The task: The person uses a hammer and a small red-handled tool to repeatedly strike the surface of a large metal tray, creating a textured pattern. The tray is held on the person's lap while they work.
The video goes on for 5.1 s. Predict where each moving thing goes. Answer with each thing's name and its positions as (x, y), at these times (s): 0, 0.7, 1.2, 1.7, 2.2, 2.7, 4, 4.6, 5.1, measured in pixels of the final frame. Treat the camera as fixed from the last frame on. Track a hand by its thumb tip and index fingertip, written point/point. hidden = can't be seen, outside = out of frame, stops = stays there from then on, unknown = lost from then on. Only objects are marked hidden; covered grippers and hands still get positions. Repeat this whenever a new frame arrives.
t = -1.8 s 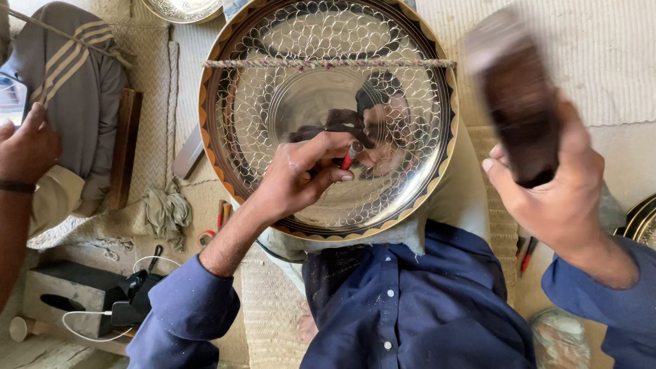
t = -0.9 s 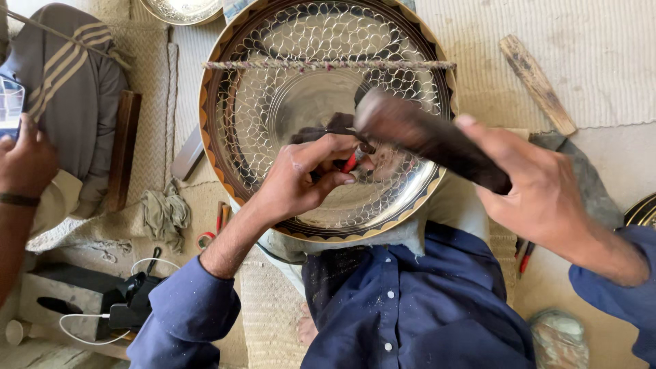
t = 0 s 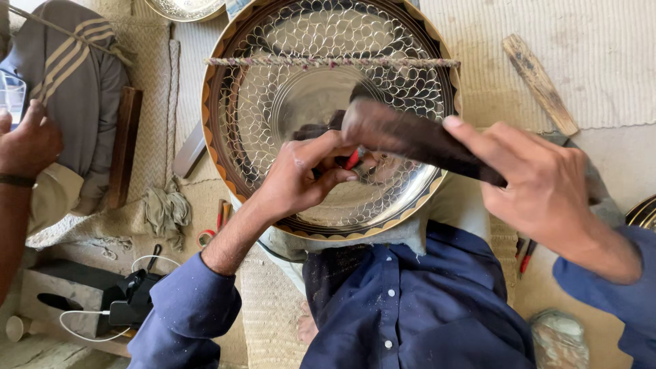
dark wooden mallet bar: (456, 151) (466, 154) (447, 142) (564, 93) (448, 143) (460, 150) (525, 141) (464, 109) (466, 129)
small red-handled chisel: (354, 160) (353, 161) (353, 159) (353, 158) (354, 158) (352, 162) (349, 170) (332, 174) (340, 176)
left hand: (352, 175)/(355, 143) (353, 175)/(354, 143) (355, 177)/(360, 143) (351, 177)/(354, 139) (351, 174)/(357, 142) (351, 176)/(356, 149) (354, 190)/(347, 149) (348, 186)/(324, 154) (353, 183)/(331, 160)
right hand: (486, 165)/(454, 120) (489, 164)/(456, 118) (474, 166)/(462, 113) (477, 151)/(546, 86) (472, 154)/(467, 107) (483, 160)/(446, 118) (493, 225)/(511, 174) (484, 176)/(497, 93) (483, 145)/(419, 103)

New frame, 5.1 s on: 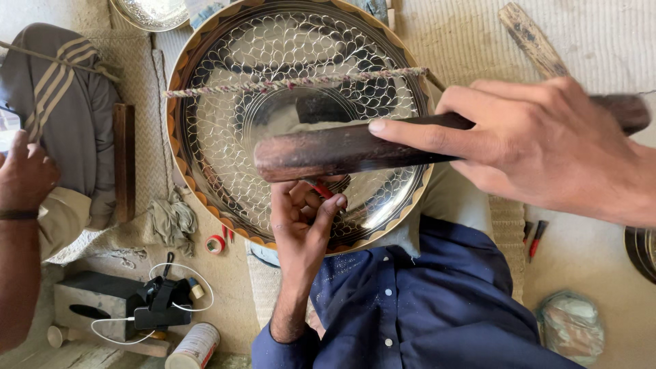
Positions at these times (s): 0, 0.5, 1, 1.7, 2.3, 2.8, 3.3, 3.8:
dark wooden mallet bar: (441, 138) (401, 124) (395, 115) (394, 103) (397, 121) (432, 138) (445, 140) (453, 138)
left hand: (337, 195)/(311, 176) (337, 197)/(311, 170) (338, 200)/(315, 173) (338, 198)/(315, 172) (339, 197)/(317, 168) stops
right hand: (464, 150)/(386, 118) (467, 148)/(377, 96) (453, 144)/(368, 96) (461, 145)/(371, 82) (466, 149)/(388, 98) (479, 155)/(401, 91) (486, 155)/(398, 99) (488, 146)/(405, 109)

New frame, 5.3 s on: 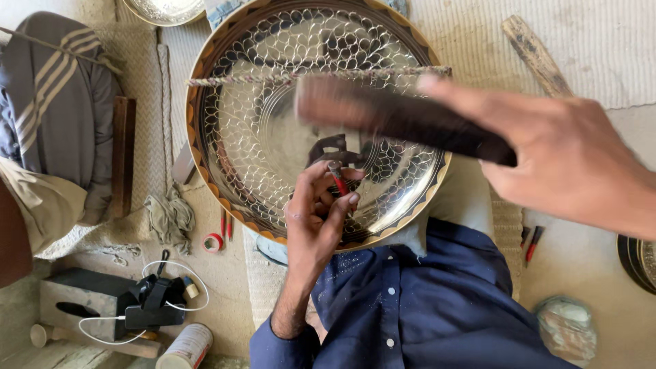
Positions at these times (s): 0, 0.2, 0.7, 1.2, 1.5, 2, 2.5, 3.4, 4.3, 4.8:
dark wooden mallet bar: (430, 125) (467, 147) (463, 154) (441, 127) (477, 160) (467, 158) (461, 156) (446, 142) (478, 171) (464, 162)
small red-handled chisel: (340, 182) (342, 187) (343, 185) (344, 182) (348, 187) (349, 186) (351, 185) (350, 185) (351, 191) (321, 179)
left hand: (350, 196)/(335, 164) (351, 195)/(336, 164) (352, 195)/(337, 165) (352, 195)/(341, 163) (354, 196)/(344, 163) (356, 198)/(346, 167) (358, 198)/(348, 169) (356, 199)/(349, 168) (355, 201)/(353, 168) (335, 189)/(322, 159)
right hand: (482, 159)/(424, 88) (488, 153)/(427, 94) (503, 171)/(429, 115) (500, 173)/(438, 111) (499, 172)/(438, 118) (507, 177)/(443, 123) (511, 178)/(448, 121) (515, 176)/(449, 123) (519, 185)/(451, 138) (486, 190)/(500, 142)

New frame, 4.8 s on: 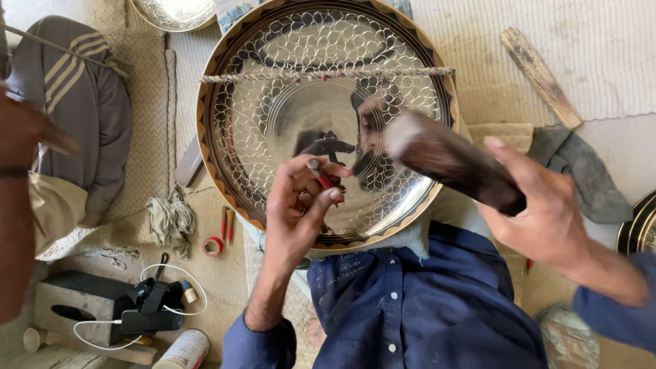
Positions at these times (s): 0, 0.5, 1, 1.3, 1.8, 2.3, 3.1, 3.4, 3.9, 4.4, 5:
dark wooden mallet bar: (463, 167) (518, 177) (564, 140) (448, 181) (445, 181) (519, 111) (511, 114) (473, 125) (440, 174) (470, 148) (475, 172)
small red-handled chisel: (324, 180) (353, 182) (354, 185) (354, 188) (356, 191) (361, 184) (363, 187) (365, 189) stops
left hand: (337, 190)/(325, 160) (354, 200)/(355, 164) (352, 201)/(359, 170) (354, 200)/(358, 165) (359, 204)/(361, 171) (362, 202)/(363, 171) (363, 206)/(363, 171) (362, 207)/(366, 172) (363, 204)/(369, 173) (362, 206)/(370, 175) (359, 206)/(373, 178)
right hand: (485, 195)/(498, 148) (466, 215)/(497, 197) (480, 195)/(518, 152) (474, 194)/(469, 137) (477, 192)/(449, 147) (466, 190)/(491, 115) (470, 188)/(483, 136) (468, 192)/(478, 118) (482, 200)/(454, 145) (482, 204)/(475, 141) (488, 213)/(479, 158)

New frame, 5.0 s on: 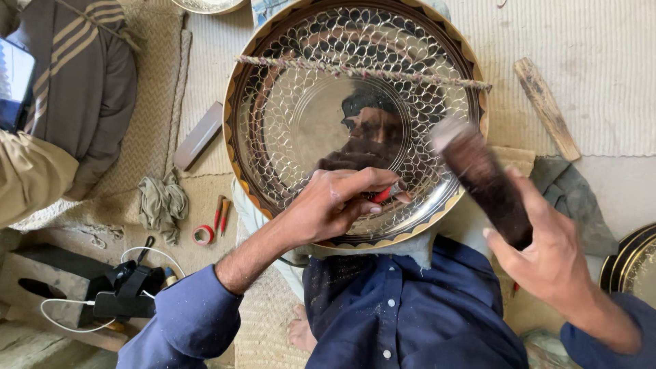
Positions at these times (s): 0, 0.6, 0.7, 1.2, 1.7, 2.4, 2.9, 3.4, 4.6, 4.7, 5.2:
dark wooden mallet bar: (489, 188) (522, 203) (526, 205) (575, 265) (499, 171) (528, 153) (455, 196) (479, 185) (468, 187) (476, 181) (473, 195)
small red-handled chisel: (384, 194) (375, 180) (374, 183) (384, 196) (384, 197) (385, 195) (382, 199) (386, 199) (389, 191) stops
left hand: (372, 207)/(392, 181) (368, 200)/(386, 160) (367, 204)/(383, 164) (376, 217)/(396, 181) (373, 212)/(403, 179) (375, 211)/(403, 178) (371, 208)/(399, 183) (368, 208)/(397, 186) (369, 202)/(400, 177) stops
right hand: (495, 230)/(496, 174) (464, 232)/(489, 222) (467, 239)/(495, 227) (496, 248)/(536, 231) (471, 231)/(496, 175) (478, 221)/(502, 169) (486, 219)/(505, 166) (498, 222)/(494, 174) (490, 217)/(515, 157) (489, 220)/(504, 163) (495, 216)/(500, 170)

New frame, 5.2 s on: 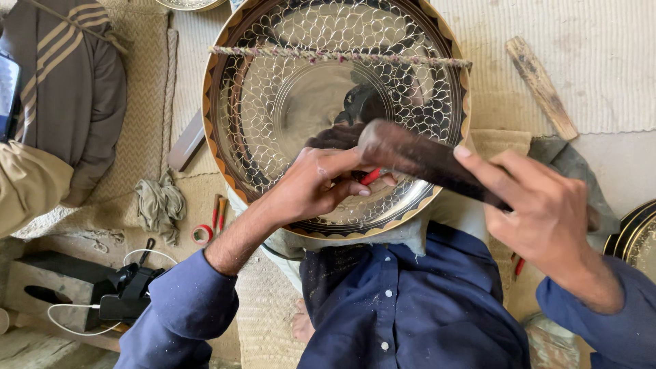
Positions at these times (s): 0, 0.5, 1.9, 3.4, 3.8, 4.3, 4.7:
dark wooden mallet bar: (461, 174) (450, 163) (458, 154) (533, 152) (557, 137) (444, 141) (453, 151)
small red-handled chisel: (372, 176) (374, 177) (372, 175) (356, 155) (363, 161) stops
left hand: (366, 190)/(383, 155) (358, 187)/(385, 163) (355, 186)/(385, 156) (361, 176)/(361, 140) (363, 179)/(370, 143) stops
right hand: (485, 195)/(486, 147) (479, 198)/(472, 140) (483, 190)/(487, 130) (468, 201)/(505, 181) (496, 186)/(561, 147) (485, 166)/(468, 123) (475, 163)/(466, 106)

